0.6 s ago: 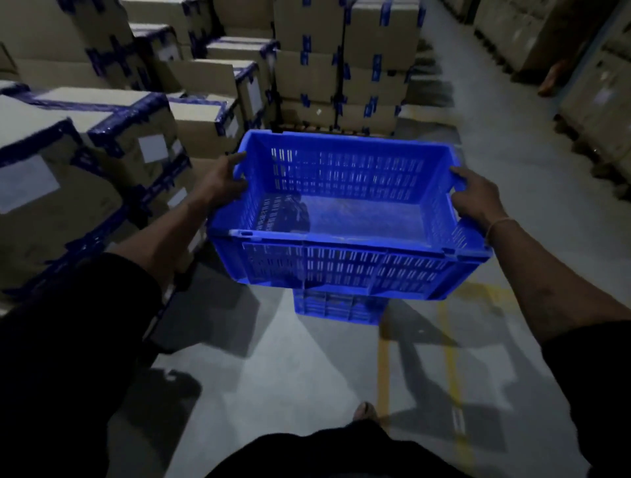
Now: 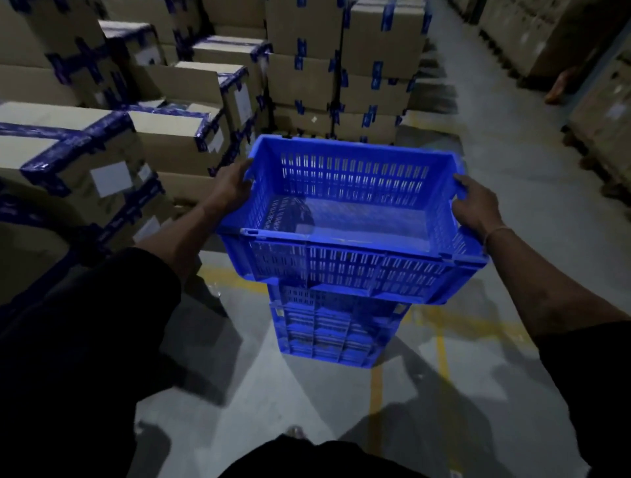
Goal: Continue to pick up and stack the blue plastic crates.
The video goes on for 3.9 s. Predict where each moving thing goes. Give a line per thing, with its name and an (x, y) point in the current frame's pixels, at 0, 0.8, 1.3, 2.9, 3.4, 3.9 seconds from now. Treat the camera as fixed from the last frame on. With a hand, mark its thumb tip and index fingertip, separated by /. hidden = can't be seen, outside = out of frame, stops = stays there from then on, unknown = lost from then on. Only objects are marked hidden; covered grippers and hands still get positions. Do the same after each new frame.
blue plastic crate: (350, 219) (359, 184) (359, 189) (371, 184) (371, 184) (361, 183)
left hand: (248, 181)/(250, 159) (272, 144)/(275, 137) (280, 161)/(272, 135) (415, 221)/(402, 206) (417, 221)/(403, 205) (407, 212)/(382, 202)
right hand: (454, 205)/(457, 181) (448, 170)/(454, 156) (431, 181)/(458, 152) (469, 202)/(446, 196) (476, 201)/(451, 198) (427, 191)/(453, 171)

